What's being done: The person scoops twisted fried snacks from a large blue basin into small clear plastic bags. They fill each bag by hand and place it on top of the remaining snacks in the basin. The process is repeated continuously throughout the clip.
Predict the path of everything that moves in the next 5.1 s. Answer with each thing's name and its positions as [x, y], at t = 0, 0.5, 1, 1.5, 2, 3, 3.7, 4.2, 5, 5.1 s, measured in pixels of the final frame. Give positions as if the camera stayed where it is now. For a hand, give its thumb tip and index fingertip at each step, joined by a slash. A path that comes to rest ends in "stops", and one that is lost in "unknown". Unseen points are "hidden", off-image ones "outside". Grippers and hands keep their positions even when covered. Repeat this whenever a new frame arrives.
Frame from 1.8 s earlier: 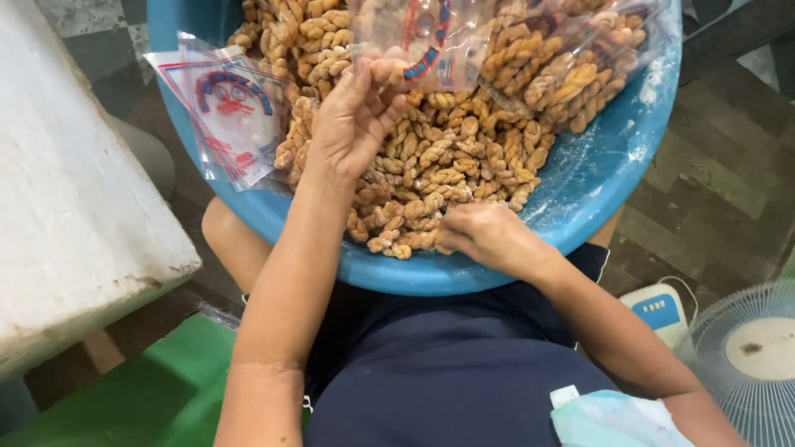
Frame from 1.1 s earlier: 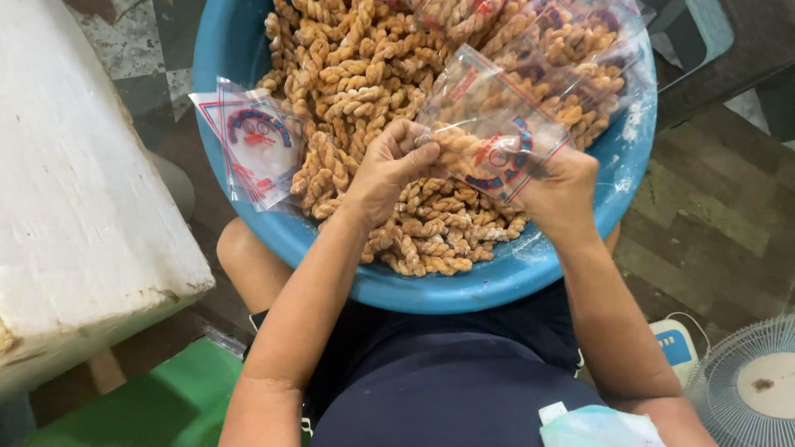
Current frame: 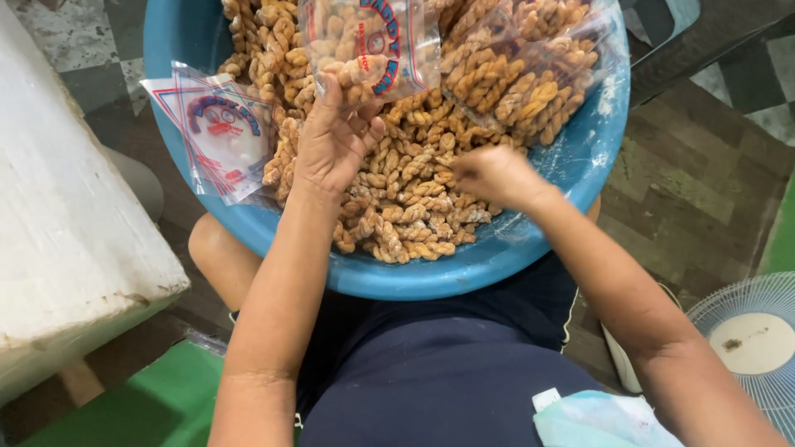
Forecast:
clear printed plastic bag: [370, 45] [364, 39] [435, 81] [427, 101] [349, 44] [354, 64] [383, 73] [406, 85] [431, 107] [426, 109]
twisted fried snack: hidden [427, 192] [432, 95] hidden hidden hidden hidden hidden hidden hidden
twisted fried snack: hidden hidden hidden hidden hidden hidden [478, 84] [487, 83] [429, 85] [416, 90]
left hand: [331, 83]/[348, 83] [327, 76]/[345, 80] [397, 105]/[391, 96] [391, 95]/[399, 93] [302, 67]/[329, 78] [284, 65]/[325, 74] [329, 76]/[352, 82] [346, 75]/[367, 73] [389, 96]/[411, 95] [390, 97]/[410, 92]
right hand: [462, 186]/[456, 182] [440, 191]/[451, 183] [464, 114]/[472, 95] [443, 128]/[443, 107] [409, 193]/[409, 190] [406, 156]/[401, 141] [509, 92]/[521, 86] [509, 80]/[522, 68] [472, 89]/[486, 78] [454, 98]/[466, 86]

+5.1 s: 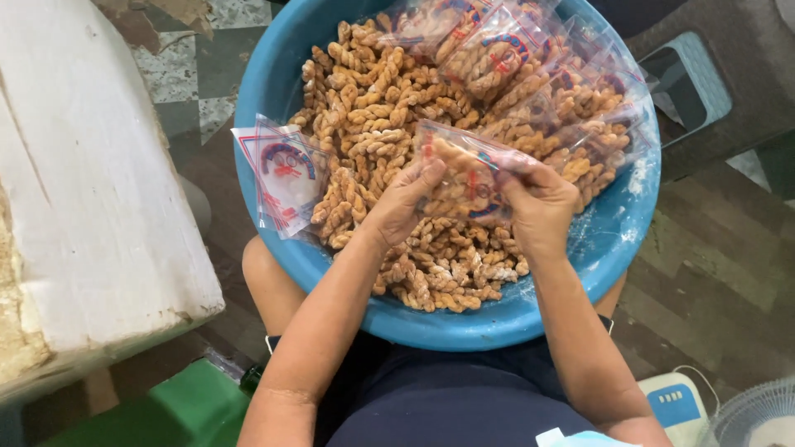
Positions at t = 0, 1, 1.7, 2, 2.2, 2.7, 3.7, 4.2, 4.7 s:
clear printed plastic bag: [470, 174] [397, 135] [442, 151] [452, 159] [457, 164] [472, 180] [469, 192] [471, 191] [475, 198]
twisted fried snack: hidden hidden [509, 149] [531, 145] [501, 148] hidden hidden hidden hidden
left hand: [439, 161]/[456, 158] [355, 124]/[387, 128] [390, 133]/[419, 134] [403, 133]/[432, 129] [416, 143]/[437, 136] [419, 144]/[441, 141] [443, 167]/[454, 165] [438, 168]/[446, 163] [445, 169]/[455, 163]
right hand: [496, 168]/[508, 160] [454, 172]/[451, 156] [501, 176]/[508, 143] [533, 159]/[545, 133] [509, 149]/[523, 133] [510, 157]/[512, 148] [505, 181]/[498, 173] [513, 173]/[513, 164] [509, 168]/[505, 171]

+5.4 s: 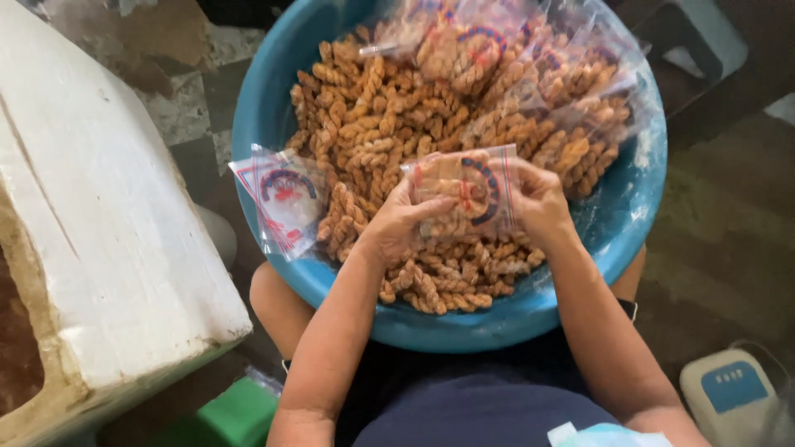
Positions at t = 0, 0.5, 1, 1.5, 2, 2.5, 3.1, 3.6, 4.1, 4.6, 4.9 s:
clear printed plastic bag: [462, 192] [459, 192] [458, 191] [415, 157] [438, 166] [450, 180] [455, 190] [459, 192] [457, 186] [565, 179] [567, 181]
twisted fried snack: hidden hidden hidden hidden [517, 161] [514, 186] hidden hidden hidden hidden hidden
left hand: [453, 200]/[442, 158] [452, 193]/[437, 162] [441, 190]/[435, 169] [391, 162]/[385, 152] [372, 150]/[395, 141] [415, 169]/[415, 150] [413, 166]/[428, 161] [449, 191]/[433, 162] [459, 198]/[431, 152] [400, 180]/[392, 151] [263, 185]/[227, 186]
right hand: [488, 184]/[486, 170] [474, 195]/[477, 182] [477, 190]/[474, 183] [467, 213]/[466, 205] [523, 174]/[527, 166] [517, 189]/[522, 168] [486, 208]/[494, 194] [466, 205]/[482, 197] [513, 185]/[493, 186] [577, 173]/[584, 173] [594, 168]/[597, 154]

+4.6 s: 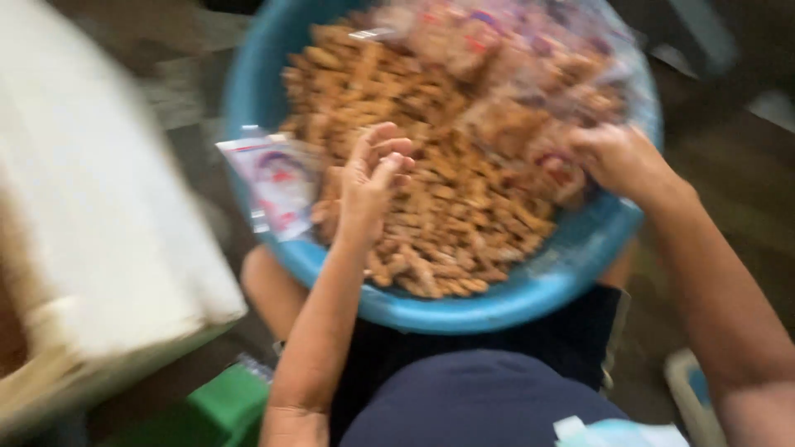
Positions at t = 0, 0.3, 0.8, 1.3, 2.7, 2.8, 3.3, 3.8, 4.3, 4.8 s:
clear printed plastic bag: [276, 181] [276, 181] [273, 178] [450, 207] [326, 178] [315, 171] [386, 168] [438, 179] [452, 174] [484, 138]
twisted fried snack: hidden hidden hidden hidden hidden hidden [404, 254] [421, 228] [437, 204] [452, 181]
left hand: [396, 158]/[389, 129] [256, 160]/[219, 160] [252, 183]/[242, 190] [425, 206]/[422, 197] [298, 135]/[333, 112] [291, 139]/[320, 113] [356, 152]/[364, 138] [416, 162]/[422, 161] [443, 168]/[446, 179] [418, 157]/[412, 139]
right hand: [571, 156]/[579, 157] [588, 150]/[592, 136] [593, 154]/[596, 137] [487, 180]/[491, 159] [349, 206]/[353, 227] [339, 234]/[334, 238] [402, 238]/[399, 230] [442, 174]/[443, 166] [437, 218]/[446, 209] [480, 188]/[490, 183]

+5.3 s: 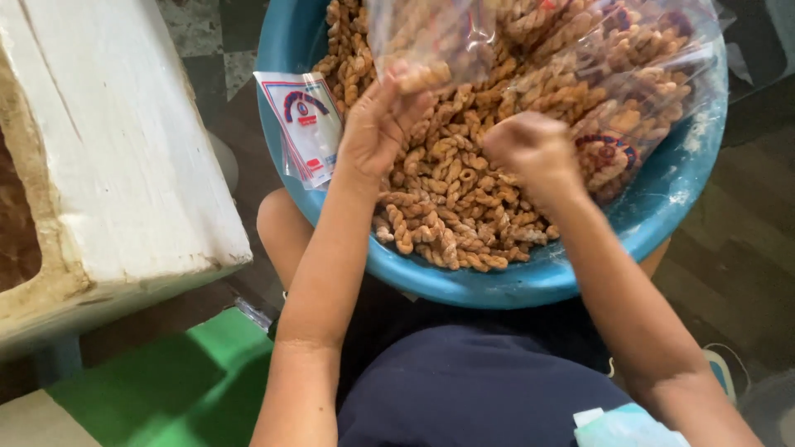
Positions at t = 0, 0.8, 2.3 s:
clear printed plastic bag: [432, 37] [423, 23] [379, 38]
twisted fried snack: [420, 78] [416, 69] [375, 75]
left hand: [395, 79]/[406, 67] [383, 73]/[397, 63] [341, 72]/[358, 64]
right hand: [485, 143]/[483, 144] [552, 90]/[557, 82] [424, 190]/[416, 187]

